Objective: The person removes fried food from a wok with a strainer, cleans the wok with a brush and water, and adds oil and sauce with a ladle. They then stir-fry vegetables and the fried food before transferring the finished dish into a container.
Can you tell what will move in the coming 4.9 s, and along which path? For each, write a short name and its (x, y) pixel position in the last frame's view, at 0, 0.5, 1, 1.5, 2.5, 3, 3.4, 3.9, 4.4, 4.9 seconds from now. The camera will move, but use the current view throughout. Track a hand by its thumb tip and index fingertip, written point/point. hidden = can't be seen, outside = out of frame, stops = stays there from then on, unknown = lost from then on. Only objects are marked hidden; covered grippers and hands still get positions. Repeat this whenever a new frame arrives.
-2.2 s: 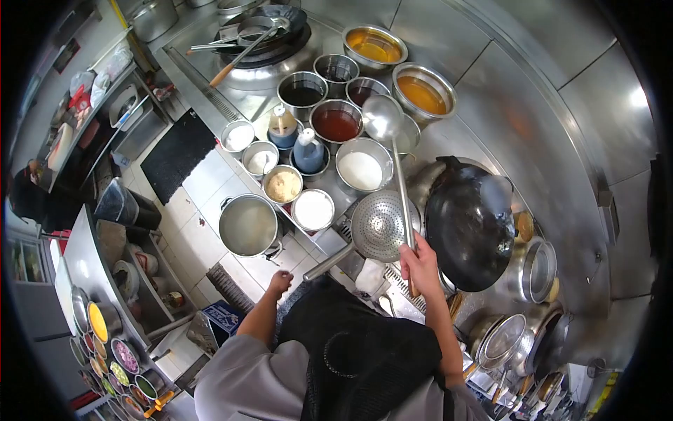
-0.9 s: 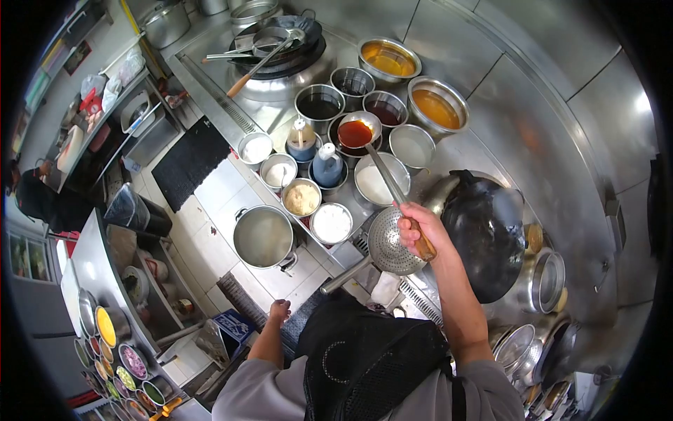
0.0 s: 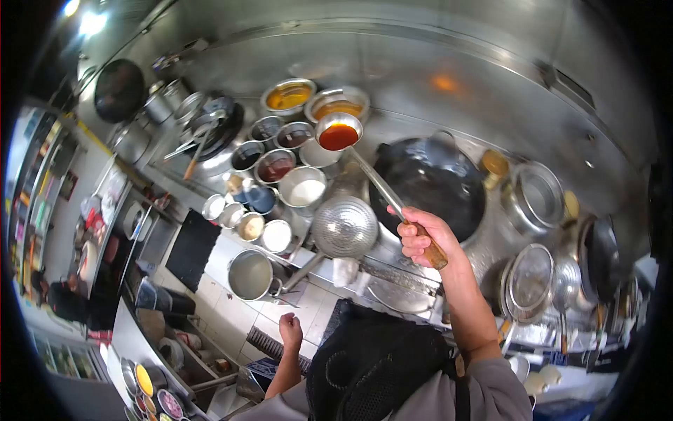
long steel ladle with wooden grip: (372, 177) (445, 235) (454, 241) (439, 226) (510, 191) (550, 216) (552, 195) (543, 171) (503, 162) (380, 179)
left hand: (294, 314)/(291, 312) (411, 277)/(416, 250) (408, 276)/(417, 248) (407, 276)/(416, 248) (418, 270)/(422, 247) (415, 269)/(421, 248) (416, 268)/(420, 248) (387, 251)/(386, 234) (302, 195)/(302, 189) (309, 204)/(303, 189)
right hand: (410, 208)/(393, 206) (445, 266)/(444, 265) (451, 294)/(465, 279) (451, 264)/(445, 263) (508, 210)/(511, 202) (541, 234)/(547, 229) (555, 191)/(556, 193) (545, 205)/(548, 186) (508, 189)/(512, 182) (412, 228)/(412, 216)

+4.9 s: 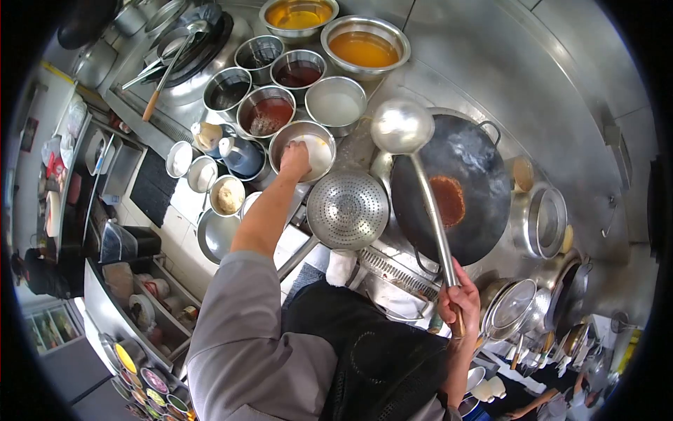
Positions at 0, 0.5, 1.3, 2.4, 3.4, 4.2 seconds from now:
long steel ladle with wooden grip: (427, 195) (400, 214) (414, 234) (411, 227) (434, 240) (481, 266)
left hand: (305, 165)/(300, 143) (308, 161)/(301, 149) (371, 147)/(367, 138) (307, 157)/(303, 152) (325, 135)/(321, 131) (273, 247)/(267, 246)
right hand: (453, 287)/(451, 257) (425, 299)/(426, 268) (434, 297)/(427, 267) (433, 289)/(426, 263) (455, 304)/(446, 276) (486, 303)/(482, 283)

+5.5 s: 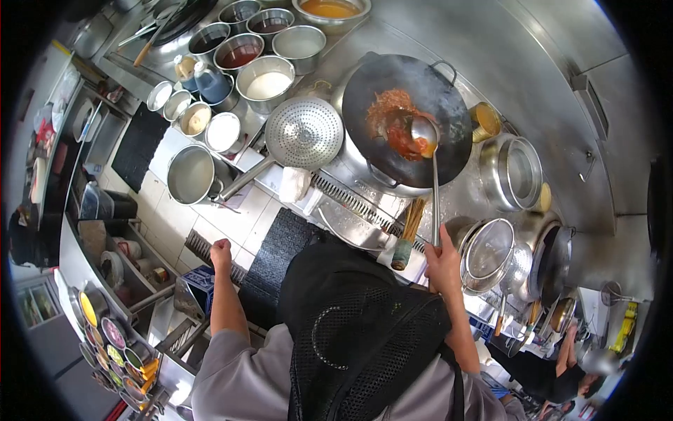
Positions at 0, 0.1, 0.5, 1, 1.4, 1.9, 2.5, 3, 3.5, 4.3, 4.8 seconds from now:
long steel ladle with wooden grip: (435, 184) (429, 180) (436, 181) (436, 168) (438, 164) (435, 167) (437, 186) (455, 179) (479, 200) (486, 204) (455, 228)
small steel bowl: hidden hidden hidden outside (191, 411) outside (186, 276) (401, 116) (446, 83) (197, 202) outside
chopped colorful vegetables: hidden hidden hidden outside (196, 411) (191, 420) (189, 264) (370, 102) (402, 139) stops
left hand: (228, 239)/(227, 239) (232, 248)/(232, 249) (222, 285)/(222, 287) (199, 377)/(202, 378) (195, 411)/(199, 407) (189, 419)/(195, 417) (193, 287)/(184, 283) (360, 121)/(357, 116) (407, 84)/(406, 83) (211, 215)/(208, 213) (229, 404)/(236, 407)
right hand: (430, 241)/(441, 222) (450, 218)/(446, 206) (435, 238)/(443, 219) (440, 211)/(444, 196) (426, 202)/(433, 186) (422, 206)/(429, 193) (427, 228)/(438, 211) (466, 233)/(471, 208) (497, 264)/(499, 236) (460, 254)/(478, 238) (433, 251)/(452, 243)

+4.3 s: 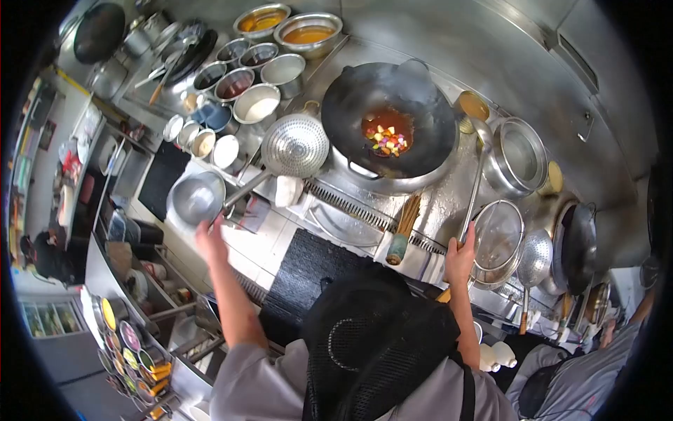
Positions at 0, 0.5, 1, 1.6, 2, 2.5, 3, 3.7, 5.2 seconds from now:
long steel ladle with wooden grip: (476, 184) (454, 218) (464, 188) (414, 154) (407, 145) (440, 185) (454, 195) (435, 235) (435, 235)
small steel bowl: (197, 201) outside outside hidden hidden hidden hidden hidden hidden
wire spider strainer with wooden handle: (494, 245) (494, 245) (494, 245) (494, 245) (494, 245) (494, 245) (494, 245) (490, 248) (480, 111)
fine mesh strainer with metal handle: (496, 236) (496, 236) (496, 236) (496, 236) (496, 236) (496, 236) (496, 236) (494, 236) (492, 250)
chopped colorful vegetables: (387, 140) (387, 140) (387, 140) (367, 120) (380, 128) (389, 137) (385, 130) stops
left hand: (214, 219)/(212, 218) (236, 411)/(244, 415) (224, 325)/(227, 326) (288, 217)/(286, 208) (285, 195)/(283, 186) (302, 168)/(301, 153) (317, 174)/(321, 163) (449, 303)/(447, 297) (409, 176)/(407, 171)
right hand: (454, 239)/(472, 220) (432, 244)/(451, 233) (465, 246)/(476, 227) (431, 204)/(434, 186) (427, 188)/(428, 167) (467, 247)/(467, 216) (425, 250)/(443, 239) (451, 315)/(467, 313) (475, 327)/(482, 319)

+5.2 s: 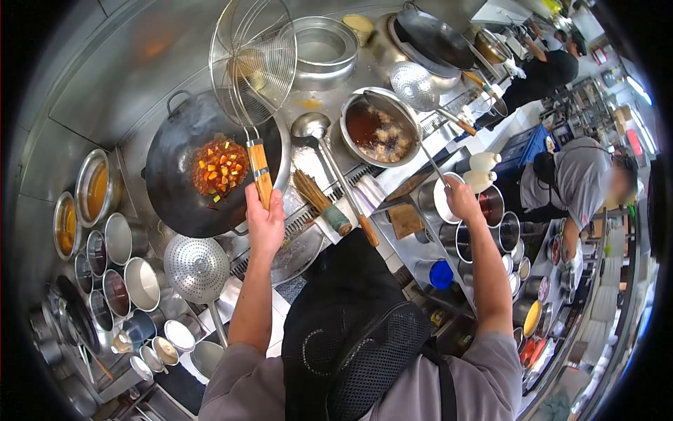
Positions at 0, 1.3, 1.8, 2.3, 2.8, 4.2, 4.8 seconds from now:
wire spider strainer with wooden handle: (253, 68) (349, 83) (346, 101) (340, 82) (334, 64) (359, 112) (284, 131)
fine mesh strainer with metal handle: (385, 126) (415, 115) (428, 92) (396, 126) (390, 129) (436, 98) (380, 122)
golden fried food pieces: (387, 139) (393, 108) (355, 107) (344, 91) (331, 73) (359, 113) (288, 126)
left hand: (275, 190)/(269, 188) (343, 176)/(334, 169) (350, 189)/(344, 188) (345, 194)/(339, 191) (342, 175)/(336, 171) (358, 189)/(355, 189) (301, 237)/(297, 228)
right hand: (448, 185)/(445, 174) (441, 205)/(434, 198) (468, 196)/(466, 183) (447, 186)/(444, 185) (433, 196)/(425, 192) (438, 185)/(433, 187) (406, 197)/(400, 199)

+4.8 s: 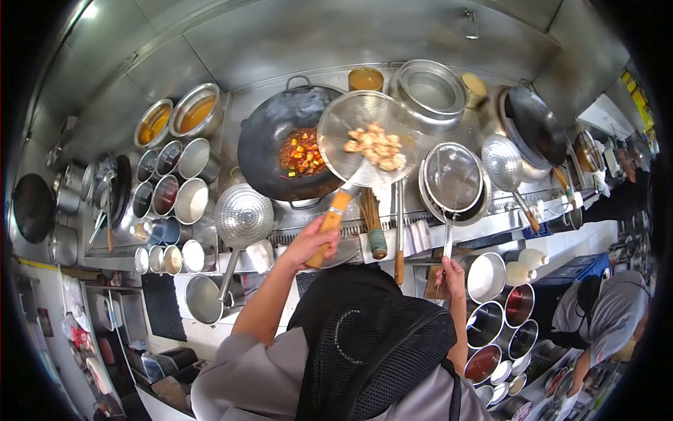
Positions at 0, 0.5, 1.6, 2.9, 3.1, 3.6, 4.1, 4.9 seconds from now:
long steel ladle with wooden grip: (400, 216) (400, 216) (400, 216) (348, 148) (320, 161) (358, 159) (350, 181) (351, 184)
black two-handled wok: (294, 143) (294, 143) (294, 143) (294, 143) (301, 144) (299, 149) (305, 169) (308, 170)
wire spider strainer with wooden handle: (366, 142) (271, 139) (453, 180) stops
fine mesh strainer with metal handle: (453, 178) (452, 178) (466, 185) (456, 178) stops
folded white cloth: (260, 255) (260, 255) (260, 255) (288, 209) (296, 204) (304, 212) (320, 251) (322, 259)
chopped colorful vegetables: (303, 154) (303, 154) (303, 154) (303, 154) (308, 155) (305, 162) (292, 134) (291, 139)
golden fried food pieces: (375, 145) (281, 146) (299, 153) (299, 153) (297, 157) (310, 160) (293, 139) (296, 142)
left hand: (338, 230)/(339, 223) (267, 215)/(259, 209) (426, 244)/(420, 242) (277, 200)/(294, 198) (294, 192)/(301, 192) (306, 203)/(308, 199) (324, 243)/(324, 239) (326, 249)/(326, 243)
right hand: (446, 255)/(440, 255) (439, 239)/(450, 225) (456, 262)/(465, 253) (363, 182)/(368, 165) (347, 184)/(344, 167) (401, 201)/(398, 180) (394, 213)/(387, 195) (399, 216)/(391, 196)

